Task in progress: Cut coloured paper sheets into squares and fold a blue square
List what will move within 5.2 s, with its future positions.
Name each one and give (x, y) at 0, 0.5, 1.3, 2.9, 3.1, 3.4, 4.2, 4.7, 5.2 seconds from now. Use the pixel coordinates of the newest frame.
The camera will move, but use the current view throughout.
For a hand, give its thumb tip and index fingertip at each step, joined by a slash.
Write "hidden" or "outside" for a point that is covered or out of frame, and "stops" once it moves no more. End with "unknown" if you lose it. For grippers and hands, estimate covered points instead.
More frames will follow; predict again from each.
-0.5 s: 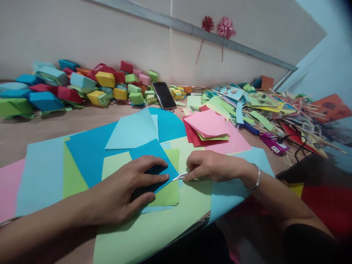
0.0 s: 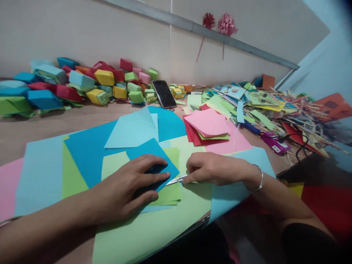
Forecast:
craft knife: (181, 179) (186, 179) (186, 171) (199, 164) (199, 164) (199, 164) (194, 161) (190, 159) (190, 164)
dark blue paper piece: (157, 161) (150, 159) (151, 164) (153, 156) stops
red paper piece: (205, 107) (205, 107) (205, 107) (205, 107) (219, 107) (222, 94) (158, 171) (158, 173) (157, 174)
left hand: (157, 190)/(173, 177) (160, 187)/(173, 171) (159, 179)/(172, 167) (156, 184)/(171, 170) (155, 182)/(169, 169) (148, 171)/(165, 159) (156, 168)/(160, 156) (156, 170)/(159, 166) (156, 170)/(164, 167)
right hand: (192, 178)/(180, 181) (199, 172)/(188, 180) (195, 168)/(186, 173) (221, 113)/(224, 112) (226, 105)/(229, 104) (234, 93)/(228, 92) (197, 161)/(194, 161) (199, 156)/(189, 158) (197, 159)/(185, 164)

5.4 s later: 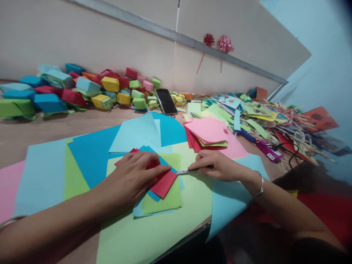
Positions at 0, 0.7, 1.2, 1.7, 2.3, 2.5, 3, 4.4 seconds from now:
craft knife: (191, 170) (191, 169) (186, 169) (181, 176) (177, 185) (177, 185) (174, 190) (226, 166)
dark blue paper piece: (161, 160) (161, 160) (161, 160) (161, 160) (161, 160) (161, 160) (161, 160) (152, 145)
red paper piece: (159, 180) (160, 179) (159, 179) (159, 178) (159, 178) (158, 178) (159, 177) (144, 150)
stack of green and pale blue paper pieces: (167, 200) (167, 200) (167, 200) (167, 200) (167, 200) (167, 200) (167, 200) (162, 169)
left hand: (158, 174)/(169, 169) (159, 176)/(169, 172) (159, 177)/(170, 175) (160, 183)/(169, 176) (161, 182)/(170, 176) (161, 182)/(169, 176) (161, 183)/(170, 176) (123, 140)/(128, 139)
right hand: (197, 170)/(186, 171) (198, 168)/(187, 170) (192, 167)/(184, 171) (187, 173)/(181, 177) (182, 184)/(178, 184) (184, 184)/(180, 186) (182, 190)/(175, 193) (174, 175)/(172, 181)

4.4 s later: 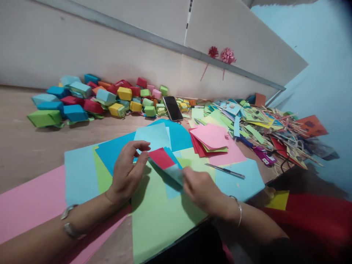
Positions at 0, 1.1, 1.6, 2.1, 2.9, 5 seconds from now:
dark blue paper piece: (171, 155) (208, 134) (251, 155) (248, 153) (251, 156) (251, 156)
red paper piece: (161, 158) (224, 127) (243, 156) (243, 156) (246, 162) (246, 162)
stack of green and pale blue paper pieces: (175, 173) (230, 150) (249, 167) (251, 171) stops
light blue paper square: (152, 136) (152, 136) (152, 136) (152, 136) (158, 143) (165, 140)
right hand: (185, 178)/(183, 183) (250, 158)/(247, 160) (253, 170)/(245, 164) (258, 178)/(243, 168) (174, 141)/(176, 141) (230, 146)/(227, 141)

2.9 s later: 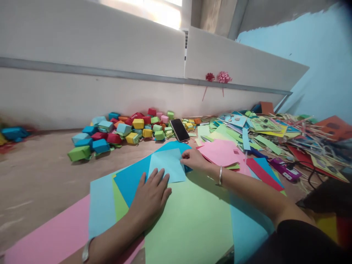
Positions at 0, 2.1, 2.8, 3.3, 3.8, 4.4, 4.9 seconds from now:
light blue paper square: (167, 166) (175, 162) (182, 169) (181, 172) (183, 171) (189, 179) (191, 177)
left hand: (167, 187)/(169, 177) (172, 167)/(162, 153) (171, 169)/(168, 158) (173, 173)/(173, 172) (177, 173)/(173, 174) (182, 181)/(179, 180) (183, 181)/(179, 183)
right hand: (183, 162)/(184, 162) (240, 162)/(237, 156) (195, 172)/(192, 173) (195, 174)/(198, 177) (196, 173)/(199, 172) (197, 173)/(197, 177) (198, 167)/(200, 171)

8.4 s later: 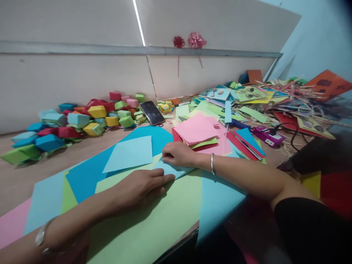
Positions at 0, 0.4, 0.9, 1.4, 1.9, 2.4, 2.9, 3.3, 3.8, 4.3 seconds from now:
light blue paper square: (172, 169) (172, 167) (167, 166) (164, 167) (159, 171) (159, 177) (162, 166) (155, 148) (151, 148) (153, 151)
left hand: (161, 185)/(174, 181) (177, 183)/(180, 183) (184, 185)/(190, 173) (189, 193)/(187, 176) (169, 196)/(171, 183) (129, 221)/(131, 206) (159, 168)/(157, 157) (145, 151)/(139, 139) (137, 151)/(124, 139) (144, 156)/(144, 152)
right hand: (163, 159)/(166, 160) (163, 159)/(165, 161) (162, 158)/(165, 161) (163, 159)/(164, 161) (162, 159)/(163, 160) (162, 159)/(164, 161) (161, 149)/(164, 153) (166, 146)/(166, 144) (169, 140)/(172, 140) (166, 137)/(174, 138)

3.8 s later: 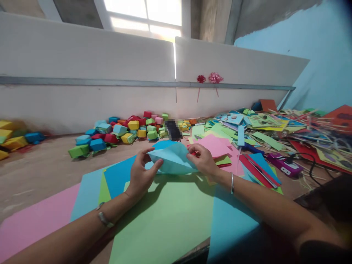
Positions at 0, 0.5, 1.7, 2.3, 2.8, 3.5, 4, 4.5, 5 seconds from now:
light blue paper square: (173, 159) (175, 162) (180, 159) (175, 156) (174, 163) (174, 179) (174, 183) (177, 182) (178, 183)
left hand: (163, 160)/(154, 149) (168, 165)/(166, 162) (174, 177)/(173, 157) (161, 162)/(165, 161) (164, 164)/(164, 159) (163, 170)/(163, 175) (162, 175)/(162, 179) (163, 178)/(173, 181) (172, 182)/(173, 183)
right hand: (188, 154)/(190, 155) (188, 151)/(193, 153) (190, 157)/(187, 152) (187, 150)/(188, 154) (185, 155)/(194, 159) (186, 167)/(182, 169) (187, 170)/(186, 174) (186, 170)/(184, 173) (182, 177)/(179, 182)

